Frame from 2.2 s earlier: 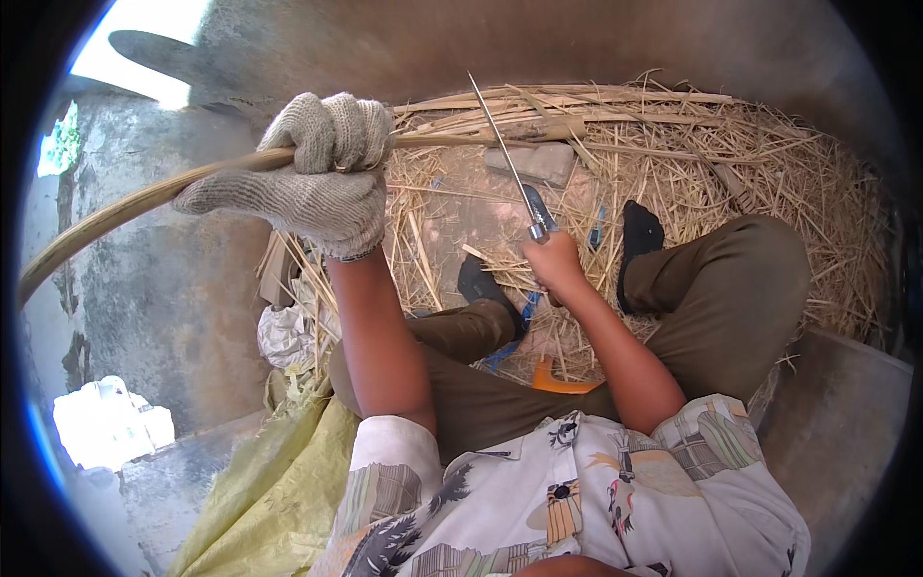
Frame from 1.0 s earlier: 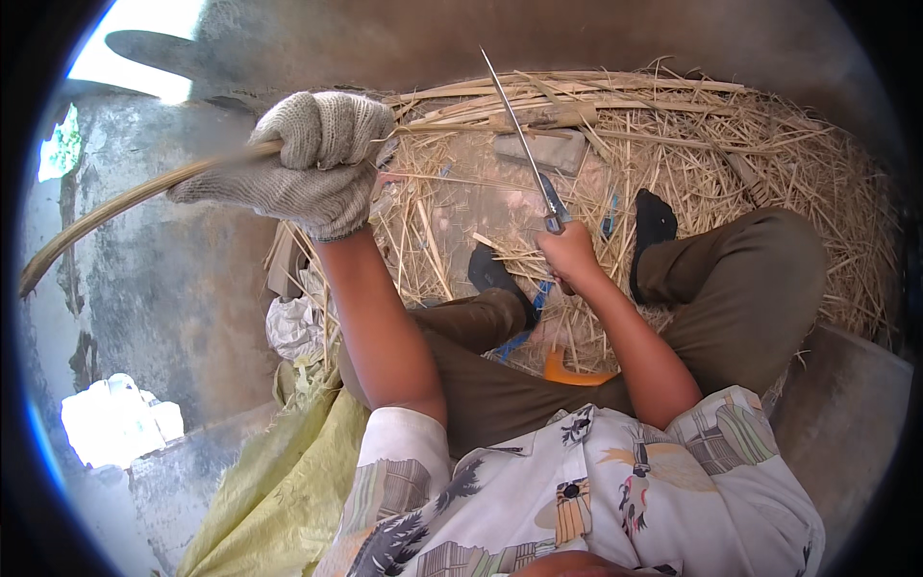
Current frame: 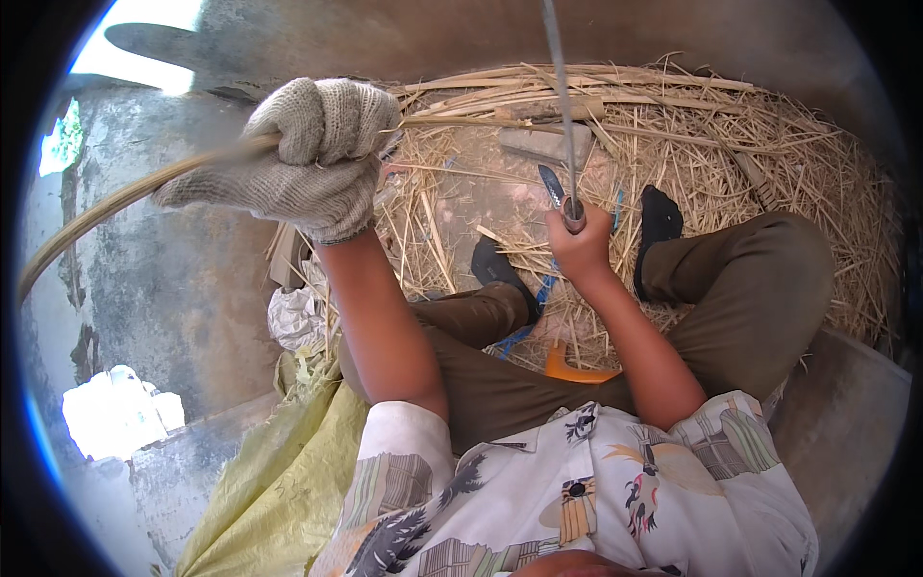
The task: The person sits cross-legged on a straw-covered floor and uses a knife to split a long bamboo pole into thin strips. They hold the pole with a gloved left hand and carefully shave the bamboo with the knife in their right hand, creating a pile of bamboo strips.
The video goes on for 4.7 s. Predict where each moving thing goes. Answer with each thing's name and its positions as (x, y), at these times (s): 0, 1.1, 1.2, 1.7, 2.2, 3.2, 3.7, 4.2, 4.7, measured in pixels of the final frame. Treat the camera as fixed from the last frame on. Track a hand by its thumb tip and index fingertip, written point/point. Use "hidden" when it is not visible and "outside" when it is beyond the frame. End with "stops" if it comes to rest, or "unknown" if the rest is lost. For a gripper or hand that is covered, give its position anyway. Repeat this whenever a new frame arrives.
long bamboo strip: (410, 121) (426, 117) (419, 117) (432, 120) (383, 130) (406, 131) (423, 131) (436, 134) (426, 89)
long knife with wooden handle: (565, 113) (549, 115) (572, 96) (568, 103) (512, 134) (521, 144) (535, 148) (540, 138) (546, 144)
left hand: (230, 153)/(291, 164) (178, 186)/(310, 148) (171, 200)/(303, 156) (172, 218)/(310, 168) (157, 209)/(265, 179) (155, 207)/(287, 173) (177, 187)/(308, 154) (175, 212)/(321, 165) (196, 109)/(332, 69)
right hand: (548, 214)/(557, 229) (553, 202)/(563, 219) (561, 188)/(570, 205) (565, 192)/(571, 212) (541, 223)/(551, 233) (546, 222)/(561, 236) (553, 235)/(559, 247) (552, 219)/(562, 231) (558, 224)/(561, 243)

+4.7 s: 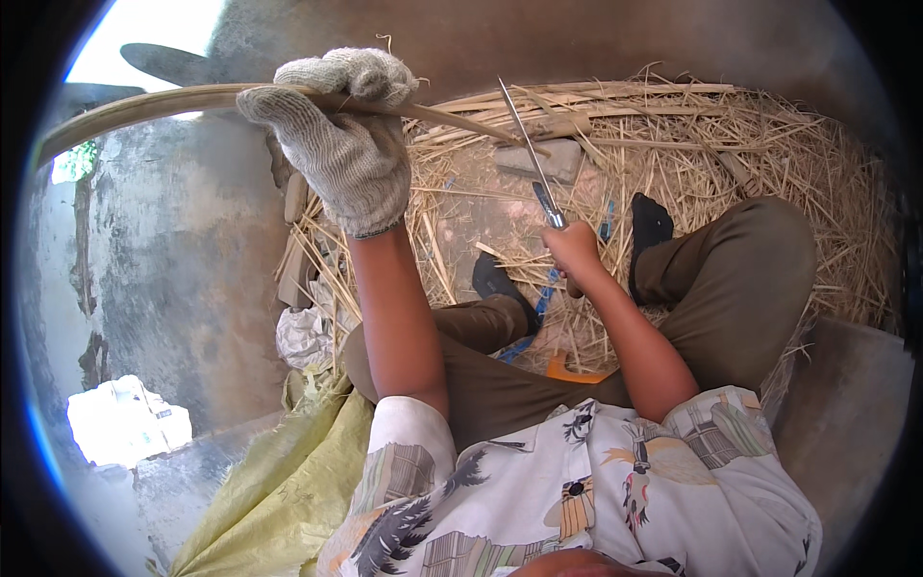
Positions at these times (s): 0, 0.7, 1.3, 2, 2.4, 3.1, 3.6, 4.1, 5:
long bamboo strip: (412, 111) (410, 132) (413, 131) (402, 129) (400, 133) (407, 127) (396, 138) stops
long knife with wooden handle: (534, 160) (518, 159) (521, 157) (532, 161) (523, 119) (534, 151) (537, 138) (530, 160) (538, 130)
left hand: (230, 124)/(337, 96) (216, 157)/(311, 154) (203, 201)/(313, 152) (212, 181)/(318, 152) (209, 183)/(312, 153) (204, 189)/(315, 157) (199, 186)/(300, 157) (209, 171)/(319, 147) (215, 169)/(317, 146)
right hand: (549, 235)/(553, 252) (541, 235)/(552, 249) (542, 236)/(551, 247) (538, 235)/(550, 241) (545, 216)/(557, 235) (553, 230)/(560, 241) (531, 223)/(546, 230) (544, 237)/(557, 244) (542, 217)/(558, 226)

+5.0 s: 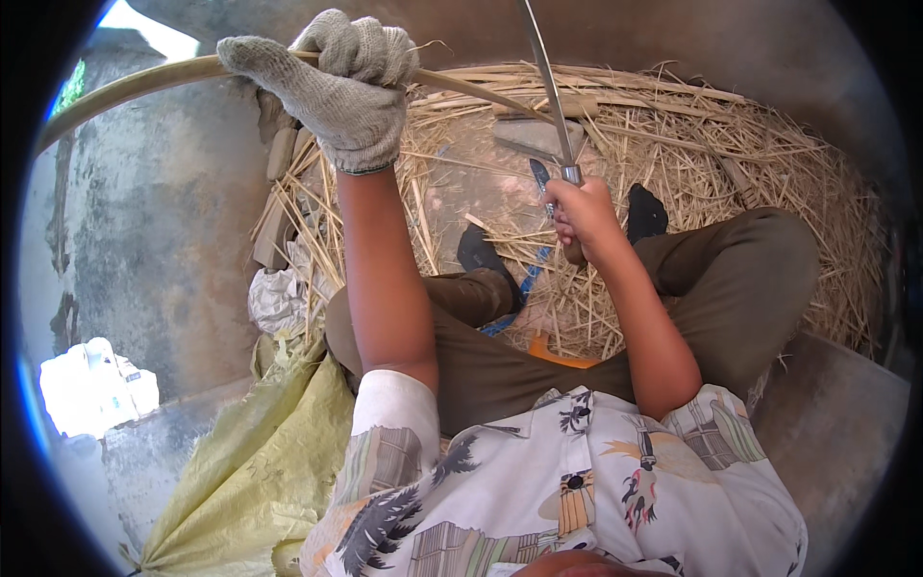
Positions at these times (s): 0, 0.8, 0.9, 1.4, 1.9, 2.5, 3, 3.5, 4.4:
long bamboo strip: (425, 76) (330, 99) (301, 136) (303, 161) (275, 230) (247, 200) (281, 303) (281, 230) (283, 194)
long knife with wooden handle: (555, 104) (478, 101) (532, 87) (474, 85) (588, 31) (664, 3) outside (875, 125) (866, 126)
left hand: (209, 93)/(329, 80) (113, 222)/(198, 174) (71, 330)/(141, 266) (75, 435)/(126, 377) (135, 477)/(160, 454) (130, 464)/(149, 428) outside/(219, 547) outside/(214, 546) (170, 550)/(178, 496)
right hand: (548, 193)/(563, 204) (541, 187)/(550, 193) (558, 178)/(563, 185) (545, 168)/(564, 180) (642, 148)/(649, 158) (735, 107)/(745, 110) (753, 94)/(756, 97) (829, 133)/(818, 137) (825, 120)/(828, 145)

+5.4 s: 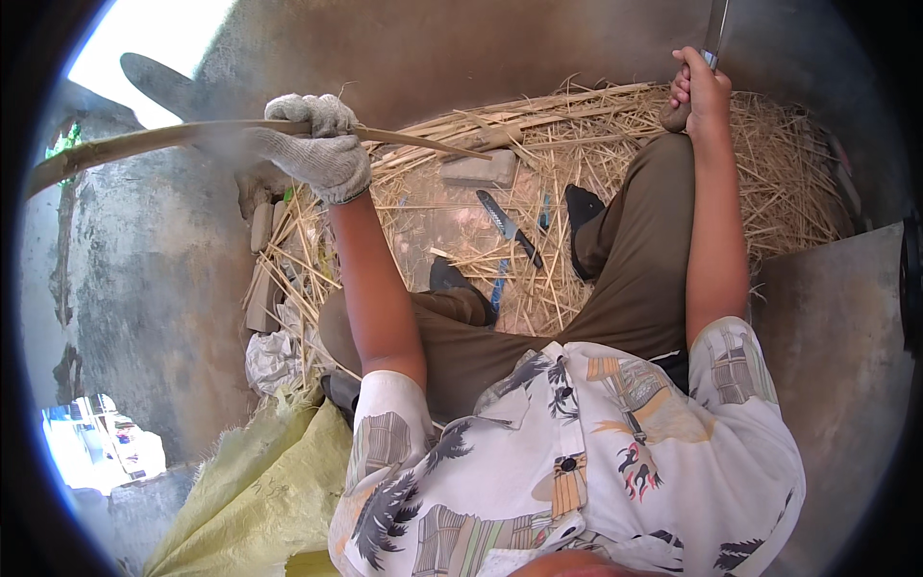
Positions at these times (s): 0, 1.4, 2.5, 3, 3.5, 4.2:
long knife with wooden handle: (712, 39) (463, 167) (454, 164) (462, 138) (467, 166) (501, 141)
left hand: (231, 155)/(306, 124) (242, 116)/(309, 124) unknown
right hand: (676, 50)/(687, 70) (496, 225)/(506, 235) (488, 229)/(501, 238) (479, 212)/(492, 225) (479, 222)/(489, 233) (488, 205)/(494, 215)

